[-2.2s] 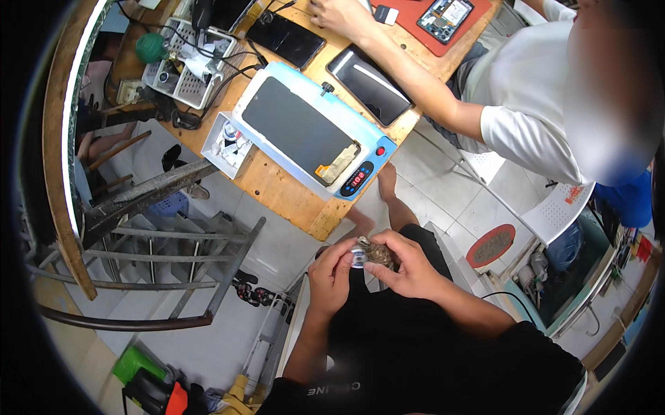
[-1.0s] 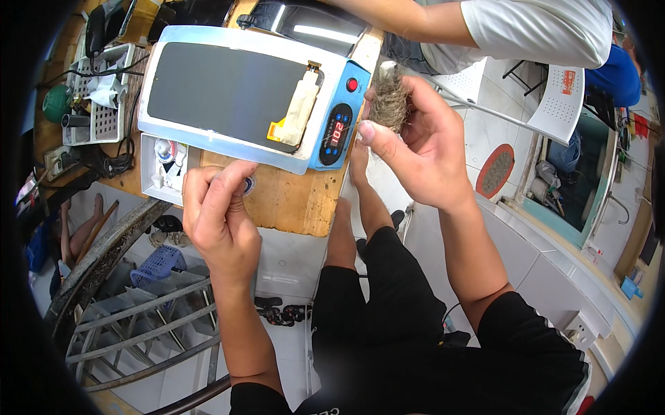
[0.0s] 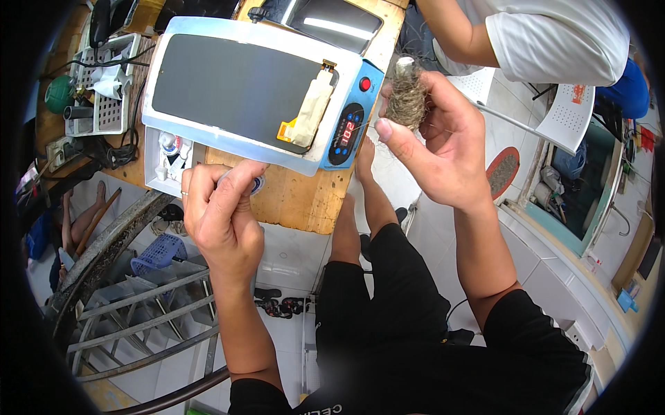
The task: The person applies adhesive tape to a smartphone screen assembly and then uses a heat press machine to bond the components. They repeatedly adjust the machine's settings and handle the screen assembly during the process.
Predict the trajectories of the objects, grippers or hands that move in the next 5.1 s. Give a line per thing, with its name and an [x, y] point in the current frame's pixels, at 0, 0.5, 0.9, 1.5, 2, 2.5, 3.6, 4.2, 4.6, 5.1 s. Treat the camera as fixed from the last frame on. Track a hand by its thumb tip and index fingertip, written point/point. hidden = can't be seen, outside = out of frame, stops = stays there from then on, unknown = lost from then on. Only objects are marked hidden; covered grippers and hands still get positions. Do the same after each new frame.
small round wire spool with red, white and blue label: [253, 184] [196, 210] [265, 237] [312, 254] [352, 263] hidden [322, 249] [347, 234] [368, 222] [373, 220]
handle wrapped in tangled brown wire: [465, 94] [500, 94] [385, 213] [370, 209] [366, 280] hidden [444, 200] [388, 208] [404, 202] [407, 203]
left hand: [247, 178]/[257, 160] [199, 196]/[201, 185] [274, 229]/[272, 224] [321, 257]/[316, 242] [353, 269]/[355, 254] [360, 275]/[360, 263] [327, 239]/[328, 226] [327, 220]/[317, 225] [296, 145]/[275, 146] [275, 178]/[271, 180]

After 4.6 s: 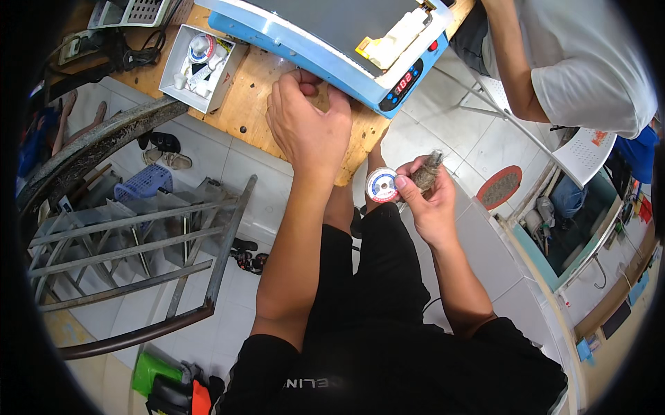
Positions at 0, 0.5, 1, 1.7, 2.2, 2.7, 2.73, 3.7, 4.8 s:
small round wire spool with red, white and blue label: [383, 186] [387, 186] [390, 183] [281, 165] [262, 111] [243, 102] [243, 102] [253, 98] [194, 72]
handle wrapped in tangled brown wire: [425, 175] [424, 178] [428, 174] [492, 161] [528, 137] [529, 108] [527, 108] [520, 78] [478, 54]
thin metal razor blade: hidden [304, 103] [220, 92] hidden hidden hidden hidden hidden hidden
left hand: [334, 87]/[312, 83] [300, 115]/[296, 116] [242, 108]/[223, 100] [280, 160]/[289, 143] [259, 97]/[271, 93] [269, 84]/[261, 96] [269, 84]/[261, 96] [276, 81]/[272, 92] [190, 51]/[197, 45]
right hand: [397, 178]/[409, 168] [399, 178]/[409, 171] [402, 177]/[413, 167] [462, 156]/[471, 149] [495, 124]/[506, 117] [494, 95]/[505, 88] [492, 95]/[503, 87] [488, 68]/[495, 61] [445, 62]/[450, 44]

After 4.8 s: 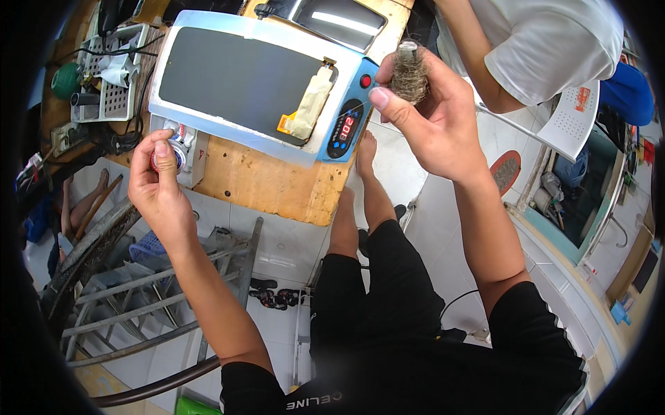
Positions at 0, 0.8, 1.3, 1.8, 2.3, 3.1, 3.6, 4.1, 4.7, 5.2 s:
small round wire spool with red, white and blue label: [171, 157] [156, 150] [219, 171] [152, 159] [212, 174] [137, 152] [172, 177] [225, 187] [166, 219] [170, 216]
handle wrapped in tangled brown wire: [409, 76] [390, 78] [477, 21] [393, 56] [392, 61] [389, 70] [451, 24] [415, 40] [369, 66] [389, 36]
left hand: [163, 141]/[167, 132] [147, 132]/[153, 123] [209, 155]/[216, 140] [137, 146]/[146, 134] [205, 160]/[204, 144] [127, 142]/[132, 131] [164, 159]/[176, 160] [214, 165]/[220, 156] [153, 205]/[157, 198] [156, 200]/[162, 192]
right hand: [376, 97]/[379, 76] [360, 97]/[365, 73] [443, 25]/[448, 12] [365, 74]/[369, 49] [442, 7]/outside [358, 95]/[360, 67] [426, 30]/[425, 4] [472, 9]/[474, 1] [341, 90]/[343, 59] [368, 54]/[367, 23]

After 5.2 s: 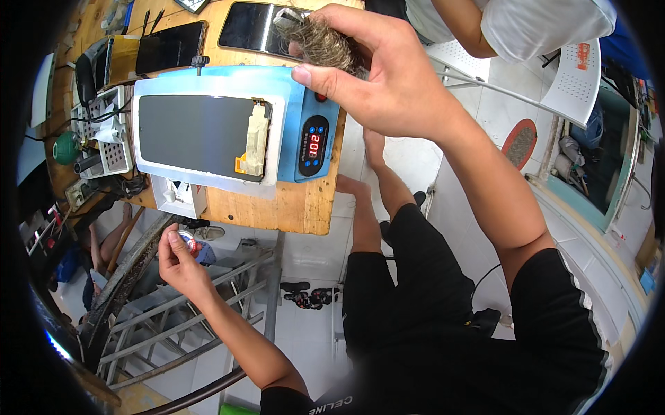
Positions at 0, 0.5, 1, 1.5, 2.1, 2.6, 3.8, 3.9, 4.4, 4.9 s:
small round wire spool with red, white and blue label: [186, 244] [199, 251] [232, 250] [245, 254] [245, 275] [269, 242] [264, 250] [274, 233] [251, 270] [238, 292]
handle wrapped in tangled brown wire: [324, 46] [349, 8] hidden hidden outside hidden outside outside outside [263, 45]
left hand: [170, 233]/[175, 224] [182, 243]/[186, 234] [224, 236]/[220, 221] [232, 244]/[235, 235] [236, 269]/[239, 261] [264, 228]/[261, 215] [254, 244]/[260, 237] [264, 226]/[269, 218] [270, 234]/[267, 226] [227, 289]/[229, 284]
right hand: [303, 73]/[300, 39] [323, 29]/outside outside outside [261, 12]/outside outside [174, 4]/outside outside outside [261, 75]/[247, 53]

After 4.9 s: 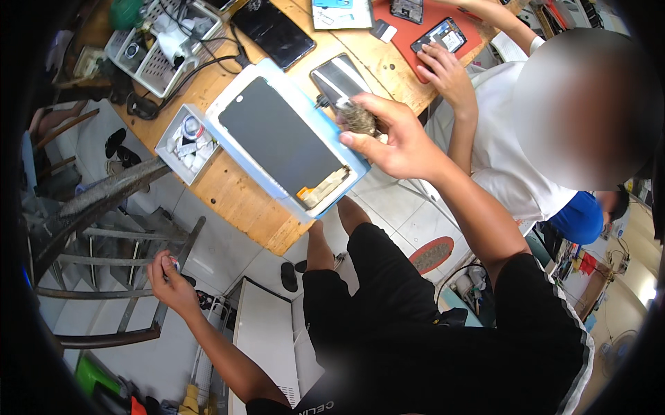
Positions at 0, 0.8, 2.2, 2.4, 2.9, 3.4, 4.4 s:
small round wire spool with red, white and blue label: [171, 265] hidden [215, 296] [211, 311] [245, 310] [291, 305] [256, 255]
handle wrapped in tangled brown wire: [356, 119] hidden [335, 243] [325, 298] [302, 314] [289, 280] [374, 220]
left hand: [164, 256]/[166, 252] [283, 220]/[282, 214] [205, 288]/[209, 287] [200, 309]/[205, 306] [269, 303]/[269, 303] [288, 300]/[287, 291] [256, 247]/[251, 239]
right hand: [343, 138]/[341, 112] outside [351, 265]/[312, 216] [335, 310]/[315, 295] [301, 314]/[294, 302] [302, 305]/[298, 291] [352, 228]/[368, 207]

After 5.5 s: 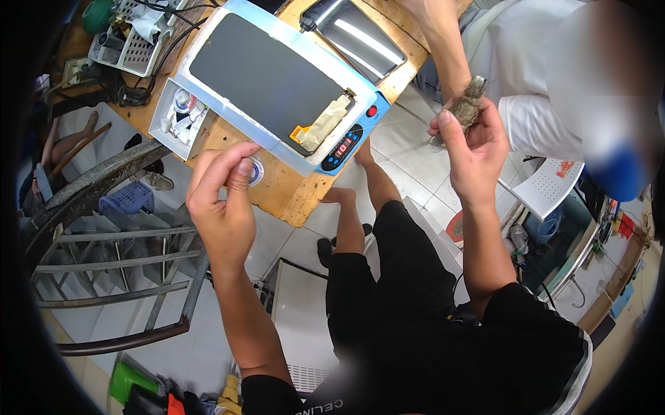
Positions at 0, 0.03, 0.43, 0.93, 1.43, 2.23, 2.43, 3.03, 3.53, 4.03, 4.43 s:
small round wire spool with red, white and blue label: [249, 171] [245, 170] [210, 155] [190, 194] [250, 202] [261, 205] [277, 205] [286, 200] [217, 187] [233, 267] [278, 251]
handle wrapped in tangled brown wire: [464, 109] [461, 111] [430, 94] [381, 76] outside outside outside hidden hidden hidden hidden
left hand: [244, 154]/[247, 144] [239, 154]/[242, 144] [202, 139]/[206, 128] [182, 181]/[185, 168] [239, 198]/[240, 184] [256, 198]/[254, 181] [279, 198]/[265, 177] [290, 191]/[278, 171] [194, 192]/[194, 181] [222, 260]/[226, 255] [270, 244]/[272, 238]
right hand: [440, 113]/[450, 92] [436, 116]/[447, 94] [406, 109]/[418, 78] [370, 98]/[375, 63] [382, 14]/outside outside outside outside outside outside unknown

